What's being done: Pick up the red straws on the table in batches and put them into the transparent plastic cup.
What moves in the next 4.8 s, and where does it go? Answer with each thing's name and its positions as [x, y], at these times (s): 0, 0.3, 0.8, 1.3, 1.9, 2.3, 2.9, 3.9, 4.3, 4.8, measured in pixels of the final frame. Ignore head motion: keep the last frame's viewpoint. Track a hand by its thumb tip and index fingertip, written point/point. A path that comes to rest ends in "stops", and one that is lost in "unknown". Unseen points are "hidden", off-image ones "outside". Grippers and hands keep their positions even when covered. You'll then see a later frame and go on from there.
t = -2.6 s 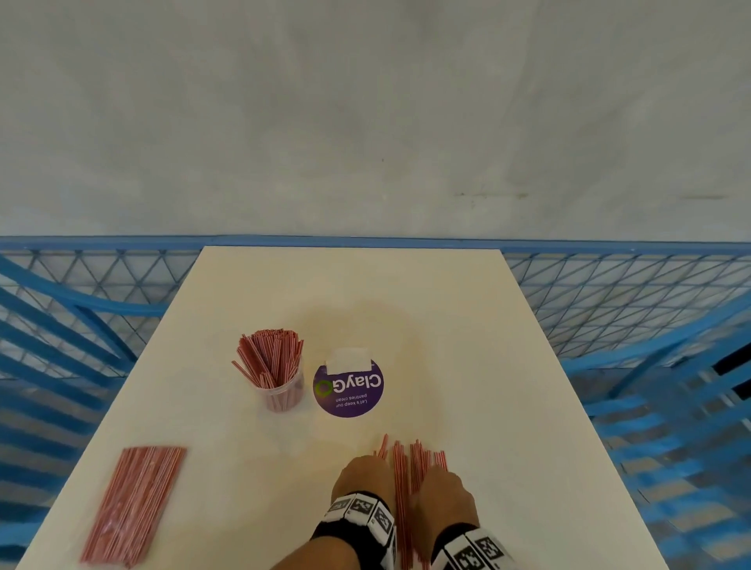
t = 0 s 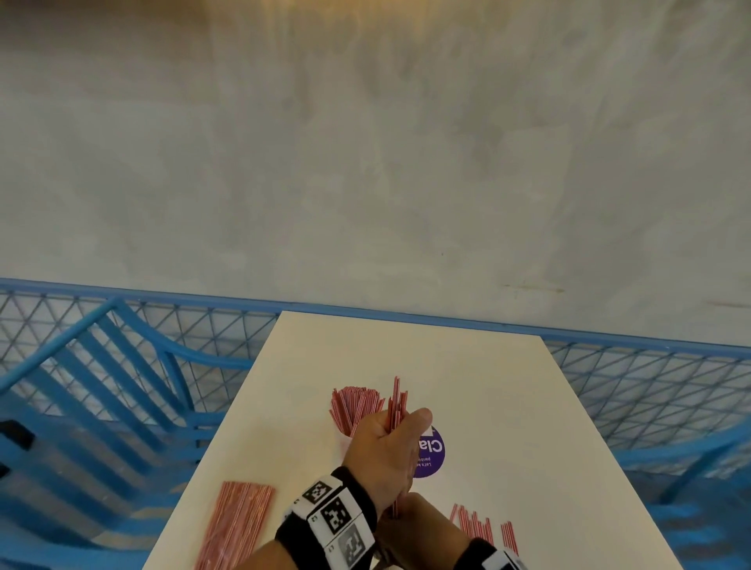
small bunch of red straws: [397, 433] [374, 434] [373, 434] [387, 433] [321, 417] hidden hidden hidden hidden hidden
small bunch of red straws: [476, 527] [476, 527] [476, 527] [476, 527] [476, 527] [476, 527] [476, 527] [497, 560] [490, 545] [453, 530]
left hand: [426, 411]/[414, 460] [403, 400]/[390, 439] [401, 413]/[383, 444] [410, 449]/[398, 474] [330, 362]/[328, 390] unknown
right hand: [369, 514]/[363, 508] [376, 531]/[356, 537] [403, 507]/[394, 504] [389, 426]/[391, 373] [452, 523]/[450, 489] unknown

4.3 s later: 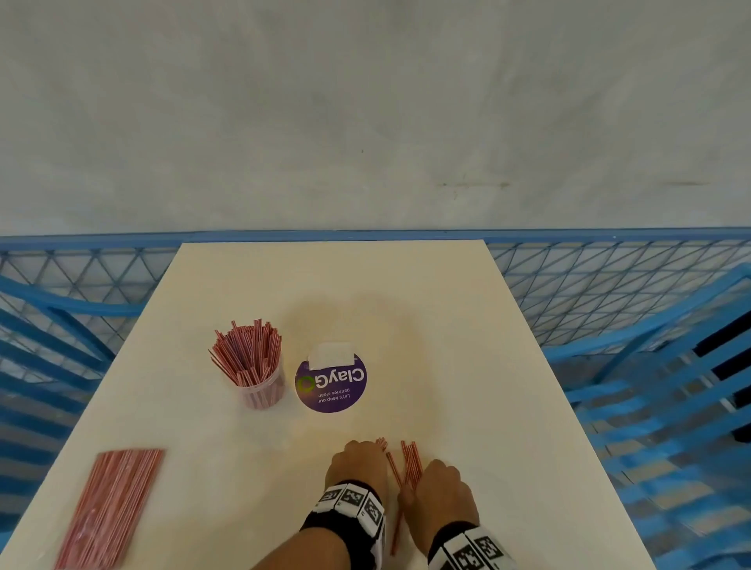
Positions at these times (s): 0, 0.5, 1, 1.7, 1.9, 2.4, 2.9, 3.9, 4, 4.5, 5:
small bunch of red straws: [406, 470] [366, 462] [361, 464] [329, 452] [326, 455] [323, 459] [296, 461] [250, 442] [251, 444] [246, 443] [246, 438]
single red straw: hidden hidden hidden [393, 491] [390, 486] [348, 457] [286, 395] [282, 405] [285, 405] hidden hidden
left hand: [367, 459]/[365, 455] [347, 474]/[341, 459] [345, 482]/[341, 501] [334, 447]/[323, 452] [330, 454]/[321, 460] [334, 458]/[320, 485] [308, 460]/[294, 488] [262, 440]/[252, 467] [262, 441]/[253, 469] [260, 441]/[247, 471] [296, 429]/[270, 457]
right hand: [412, 476]/[423, 475] [413, 473]/[414, 469] [412, 534]/[412, 521] [398, 491]/[410, 485] [403, 486]/[405, 481] [420, 486]/[417, 463] [396, 471]/[400, 467] [317, 396]/[310, 383] [321, 400]/[320, 388] [324, 424]/[332, 423] [303, 464]/[306, 472]

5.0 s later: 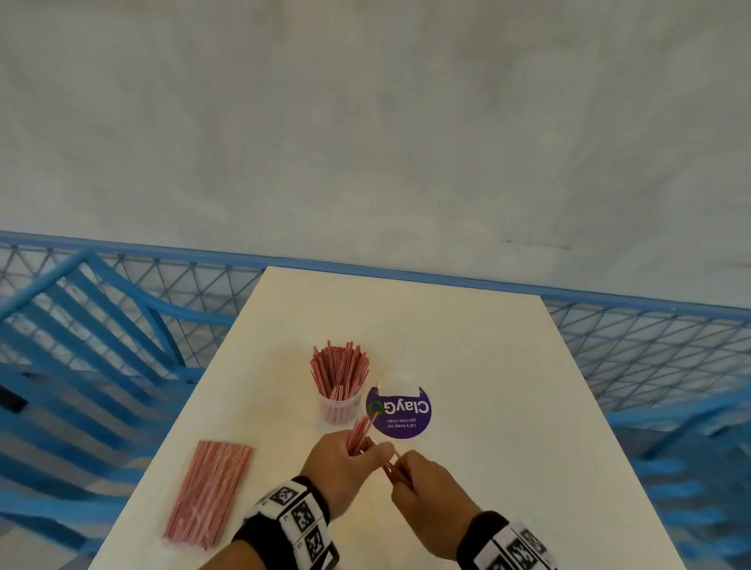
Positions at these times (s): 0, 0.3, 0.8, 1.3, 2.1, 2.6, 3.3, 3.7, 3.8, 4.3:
small bunch of red straws: [365, 441] [375, 443] [362, 449] [364, 404] [369, 400] [373, 389] [382, 408] [310, 308] [313, 301] [345, 349]
left hand: [393, 443]/[370, 464] [401, 447]/[383, 465] [378, 424]/[362, 449] [400, 397]/[381, 434] [406, 370]/[374, 416] [405, 390]/[374, 425] [407, 408]/[376, 437] [337, 293]/[324, 322] [338, 282]/[326, 312] [352, 318]/[349, 340]
right hand: [393, 477]/[395, 485] [381, 476]/[376, 484] [376, 495]/[376, 521] [350, 471]/[356, 479] [363, 487]/[354, 504] [434, 409]/[414, 406] [415, 374]/[404, 328] [426, 448]/[415, 424] [424, 461]/[418, 440] [437, 454]/[449, 438]

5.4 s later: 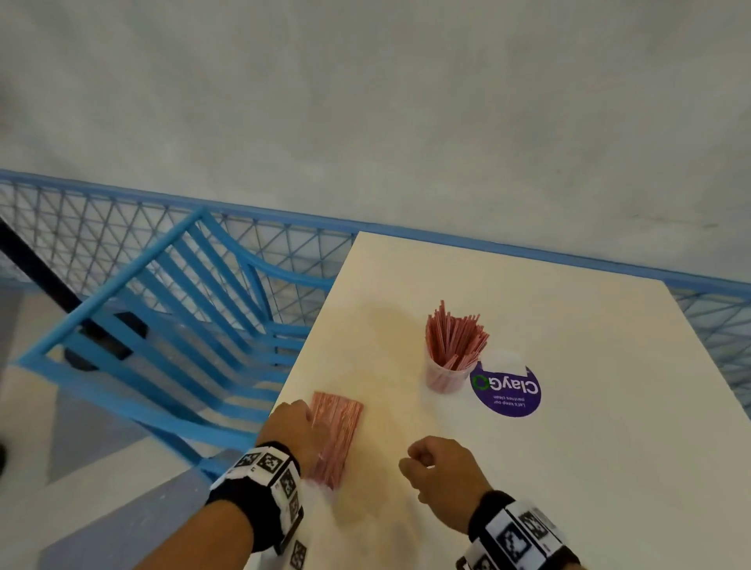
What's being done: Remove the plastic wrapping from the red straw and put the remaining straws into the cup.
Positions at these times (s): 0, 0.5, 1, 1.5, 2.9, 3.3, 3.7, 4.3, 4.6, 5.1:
large bundle of red straws: [332, 437] [326, 436] [330, 431] [350, 414] [364, 465] [363, 457] [373, 435] [400, 429] [446, 410] [409, 438]
clear plastic bag: [332, 437] [326, 436] [329, 430] [347, 418] [363, 457] [362, 458] [369, 431] [389, 417] [440, 409] [407, 437]
clear plastic wrapper piece: hidden hidden hidden hidden [302, 430] [278, 318] [278, 318] [278, 318] hidden hidden
left hand: [323, 416]/[313, 419] [307, 426]/[292, 428] [318, 410]/[312, 423] [336, 390]/[336, 407] [317, 378]/[400, 411] [319, 373]/[399, 399] [350, 358]/[400, 369] [346, 351]/[366, 345] [276, 332]/[301, 324] [376, 388]/[407, 411]
right hand: [399, 464]/[403, 458] [336, 431]/[356, 439] [345, 433]/[346, 448] [359, 399]/[342, 415] [360, 370]/[358, 375] [430, 298]/[434, 351] [398, 435]/[381, 453] [433, 420]/[411, 453] [483, 389]/[476, 416] [433, 399]/[434, 419]

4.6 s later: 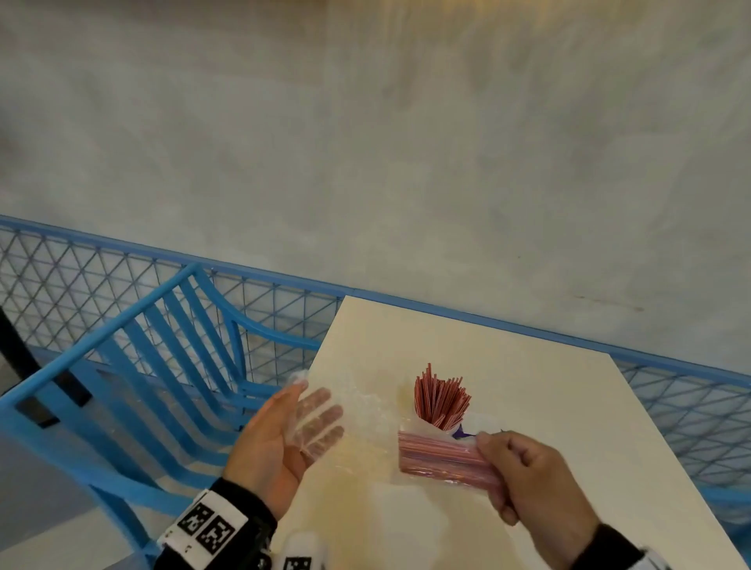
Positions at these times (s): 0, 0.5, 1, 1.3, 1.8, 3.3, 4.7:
large bundle of red straws: [448, 460] [417, 486] [406, 463] [393, 467] [393, 450] [409, 440] [295, 485]
clear plastic bag: [444, 458] [417, 484] [406, 458] [395, 459] [396, 417] [456, 354] [457, 371]
left hand: [300, 385]/[315, 380] [382, 442]/[410, 464] [383, 440]/[414, 469] [375, 439]/[405, 464] [377, 425]/[408, 440] [380, 423]/[402, 423] [278, 475]/[301, 494]
right hand: [477, 441]/[472, 467] [437, 449]/[438, 468] [446, 407]/[438, 421] [416, 399]/[405, 391] [399, 337]/[391, 330] [478, 293]/[492, 243] [432, 364]/[424, 380]

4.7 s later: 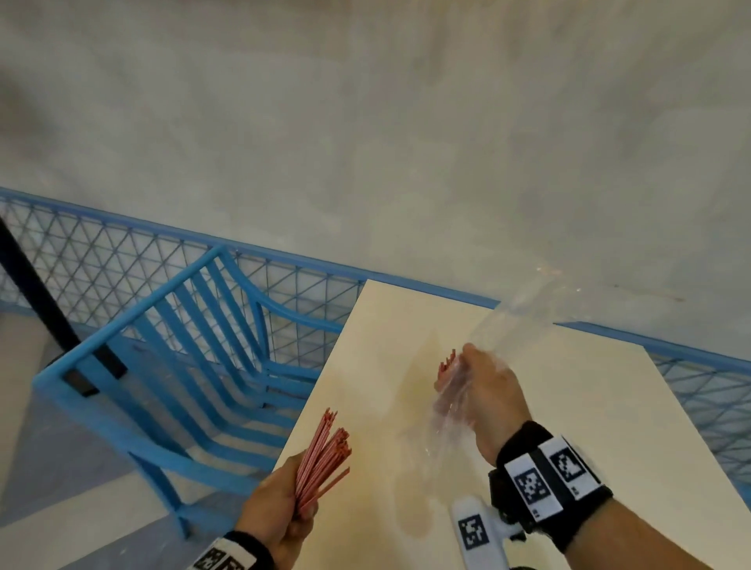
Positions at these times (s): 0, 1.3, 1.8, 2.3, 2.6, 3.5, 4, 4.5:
large bundle of red straws: [320, 463] [383, 439] [447, 485] [498, 497] [525, 483] [523, 399] [534, 412] [518, 409]
left hand: [304, 453]/[326, 472] [362, 443]/[389, 453] [431, 463]/[443, 495] [526, 562]/[508, 551] [542, 505]/[511, 523] [560, 414]/[560, 452] [565, 432]/[553, 455] [543, 388]/[553, 429]
right hand: [460, 350]/[452, 366] [363, 471]/[388, 366] [446, 437]/[459, 462] [484, 438]/[508, 474] [517, 417]/[526, 445] [713, 342]/[634, 338] [697, 393]/[633, 310] [667, 374]/[609, 372]

